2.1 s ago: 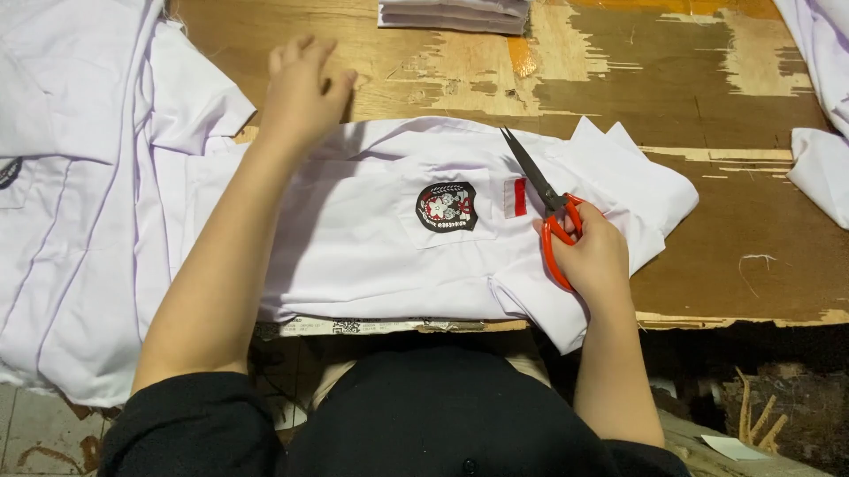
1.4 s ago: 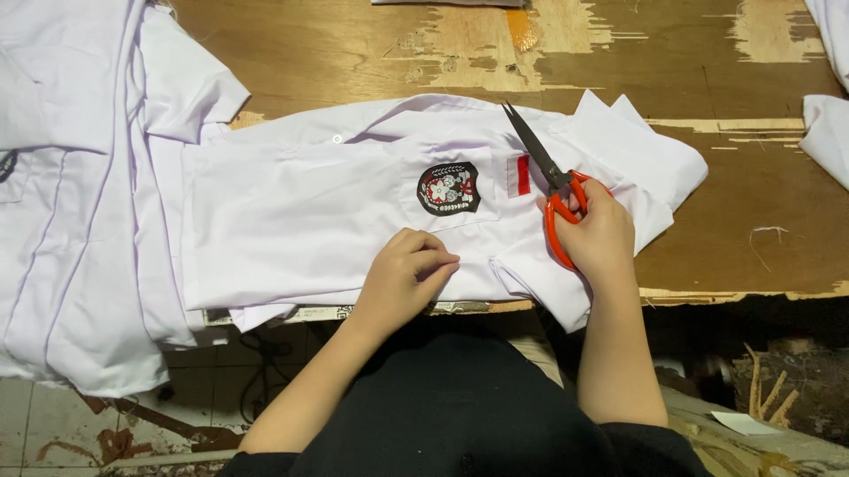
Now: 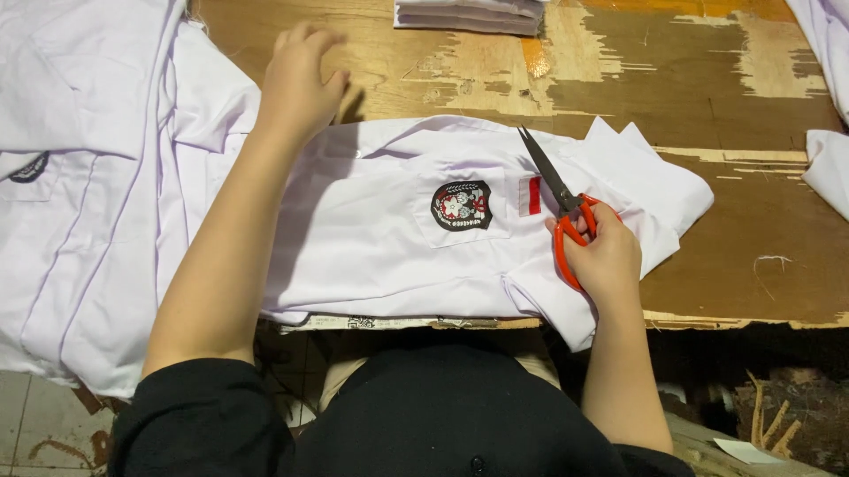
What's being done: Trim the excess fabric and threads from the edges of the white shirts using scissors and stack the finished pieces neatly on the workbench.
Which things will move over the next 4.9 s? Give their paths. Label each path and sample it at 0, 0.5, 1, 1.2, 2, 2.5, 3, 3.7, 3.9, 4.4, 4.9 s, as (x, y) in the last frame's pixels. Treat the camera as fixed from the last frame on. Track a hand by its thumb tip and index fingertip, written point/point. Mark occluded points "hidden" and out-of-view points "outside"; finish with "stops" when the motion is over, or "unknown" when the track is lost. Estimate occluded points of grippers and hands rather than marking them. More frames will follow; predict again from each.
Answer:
red-handled scissors: (568, 203) (566, 203) (554, 167) (488, 142) (437, 152) (433, 150) (435, 151) (510, 150) (510, 132) (404, 134) (422, 156)
white shirt with crest and flag patch: (443, 221) (443, 221) (443, 221) (443, 221) (443, 221) (443, 221) (443, 221) (460, 233) (460, 232) (449, 235) (451, 238)
left hand: (341, 71)/(343, 38) (398, 248)/(399, 232) (369, 182)/(371, 185) (334, 87)/(339, 99) (337, 304)/(336, 292) (300, 237)/(311, 237) (306, 8)/(288, 62) (359, 202)/(368, 159) (362, 190)/(370, 172) (353, 151)/(360, 144) (347, 130)/(351, 129)
right hand: (551, 223)/(580, 237) (549, 226)/(575, 232) (555, 208)/(567, 194) (493, 186)/(505, 173) (439, 187)/(461, 179) (432, 186)/(455, 177) (434, 182)/(472, 175) (513, 203)/(532, 198) (500, 183)/(516, 182) (391, 157)/(400, 184) (431, 148)/(427, 203)

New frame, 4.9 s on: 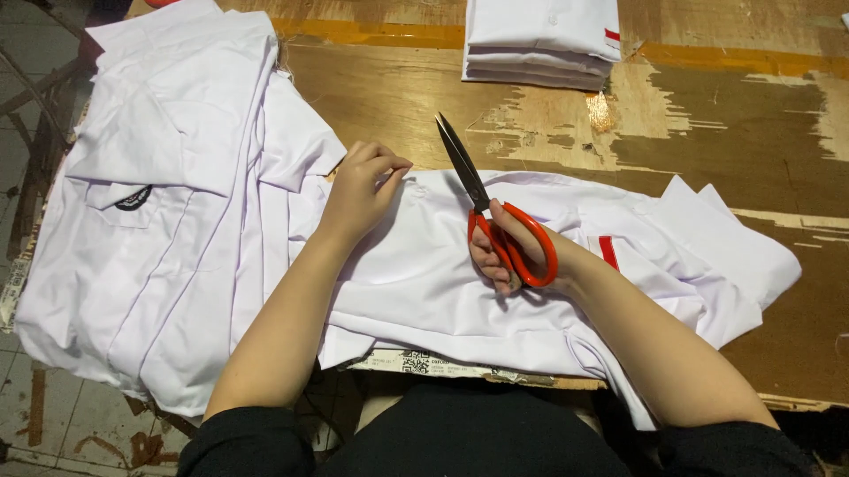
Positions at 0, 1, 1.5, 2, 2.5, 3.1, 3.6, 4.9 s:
red-handled scissors: (479, 201) (479, 225) (487, 240) (482, 247) (483, 246) (480, 251) (479, 244) (569, 179)
white shirt with crest and flag patch: (497, 278) (496, 279) (500, 279) (502, 278) (505, 276) (510, 273) (510, 271) (516, 280)
left hand: (406, 171)/(410, 169) (415, 191)/(415, 185) (416, 182)/(417, 184) (411, 183)/(408, 183) (411, 188)/(411, 191) (414, 194)/(417, 193) (425, 192)/(428, 189) (415, 101)/(407, 115)
right hand: (489, 195)/(481, 246) (496, 203)/(482, 278) (503, 217)/(492, 294) (498, 224)/(484, 301) (497, 227)/(487, 302) (488, 237)/(486, 301) (485, 233)/(493, 289) (573, 176)/(560, 230)

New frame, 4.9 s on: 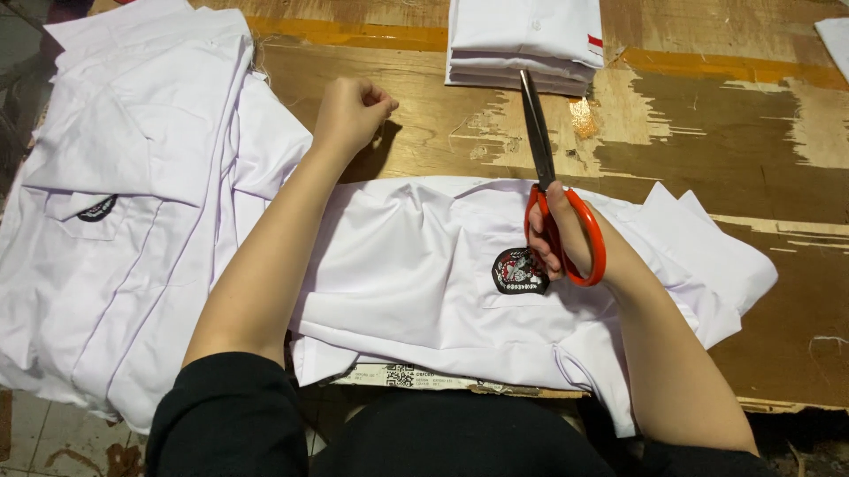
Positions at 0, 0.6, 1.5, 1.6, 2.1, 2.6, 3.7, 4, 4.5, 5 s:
red-handled scissors: (547, 180) (583, 159) (541, 172) (539, 175) (550, 145) (536, 208) (531, 260) (523, 258) stops
white shirt with crest and flag patch: (496, 281) (503, 278) (482, 284) (482, 284) (476, 278) (475, 278) (479, 288) stops
left hand: (395, 101)/(387, 115) (443, 205)/(437, 193) (442, 226)/(434, 213) (440, 221)/(433, 213) (428, 202)/(429, 184) (474, 215)/(462, 209) (464, 215)/(460, 216) stops
right hand: (551, 177)/(538, 230) (555, 161)/(551, 200) (534, 222)/(563, 215) (526, 231)/(559, 221) (535, 185)/(562, 186) (572, 183)/(511, 261) (556, 232)/(535, 315) (543, 230)/(525, 307) (534, 233)/(526, 303) (535, 234)/(525, 302)

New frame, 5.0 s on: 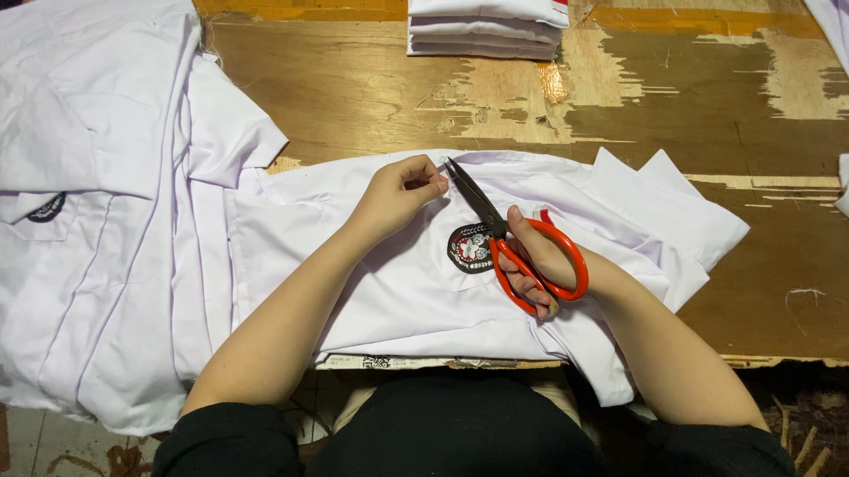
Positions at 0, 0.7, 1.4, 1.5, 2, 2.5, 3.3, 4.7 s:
red-handled scissors: (497, 227) (491, 222) (485, 225) (483, 223) (473, 221) (465, 216) (469, 212) (550, 165)
left hand: (442, 189)/(439, 190) (444, 193)/(441, 194) (403, 139)/(397, 140) (407, 139)/(399, 140) (414, 143)/(407, 146) (420, 146)/(414, 148) (424, 149)/(419, 149) (465, 267)/(474, 214)
right hand: (514, 200)/(509, 271) (506, 194)/(500, 267) (463, 275)/(517, 241) (461, 272)/(513, 238) (462, 261)/(503, 231) (450, 249)/(495, 225) (452, 245)/(494, 220) (537, 188)/(527, 211)

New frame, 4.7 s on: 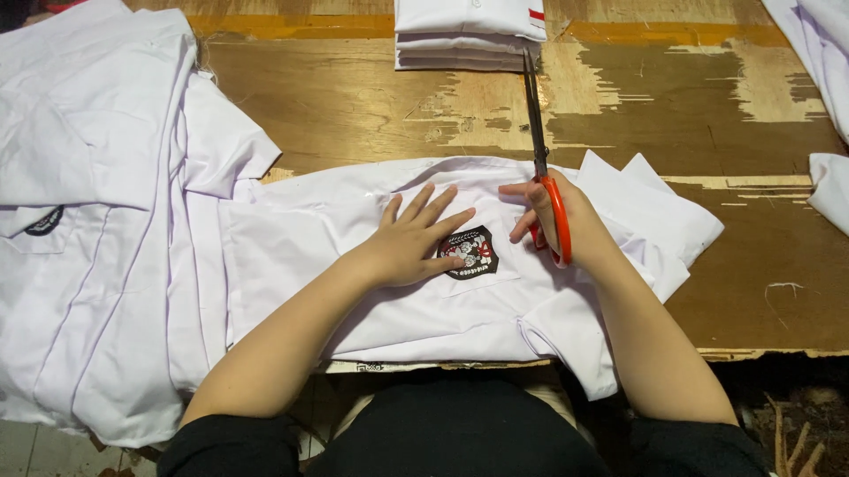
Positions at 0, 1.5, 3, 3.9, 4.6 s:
red-handled scissors: (541, 162) (568, 256) (542, 233) (535, 220) (527, 208)
left hand: (463, 263)/(470, 213) (506, 179)/(509, 190) (459, 126)/(470, 136) (463, 125)/(473, 133) (476, 136)/(483, 145)
right hand: (530, 182)/(521, 207) (601, 235)/(565, 308) (517, 273)/(574, 254) (531, 260)/(572, 240) (524, 241)/(567, 223)

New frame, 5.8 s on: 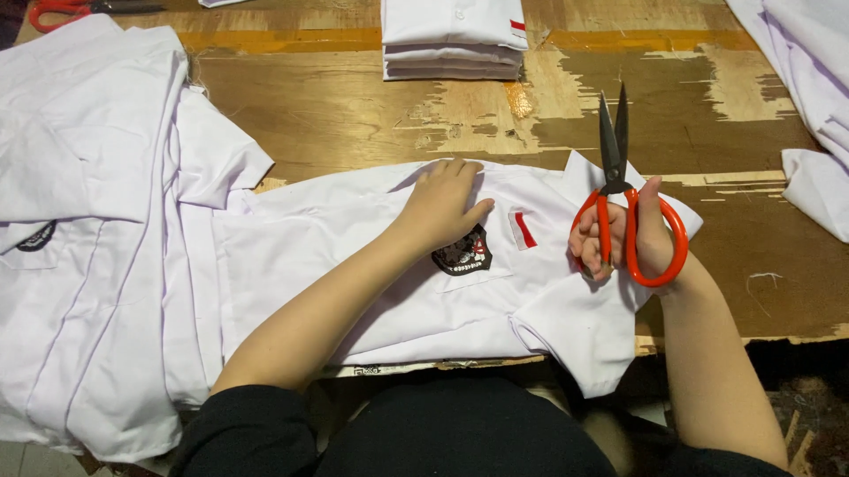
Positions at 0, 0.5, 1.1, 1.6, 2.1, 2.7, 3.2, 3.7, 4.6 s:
red-handled scissors: (616, 184) (620, 134) (586, 117) (593, 110) (605, 214) (602, 237) (606, 236) (600, 235) (588, 232)
white shirt with crest and flag patch: (444, 266) (430, 269) (418, 274) (411, 281) (416, 285) (421, 286) stops
left hand: (492, 202)/(478, 173) (462, 218)/(451, 194) (436, 237)/(415, 211) (422, 218)/(422, 179) (506, 199)/(503, 194) (514, 195)/(509, 197) (523, 194)/(521, 192) stops
right hand: (660, 183)/(582, 238) (564, 163)/(593, 169) (552, 173)/(574, 157) (563, 133)/(591, 148) (621, 194)/(620, 276) (617, 217)/(653, 295) (624, 217)/(649, 294) (616, 214)/(650, 291) (606, 212)/(618, 278)

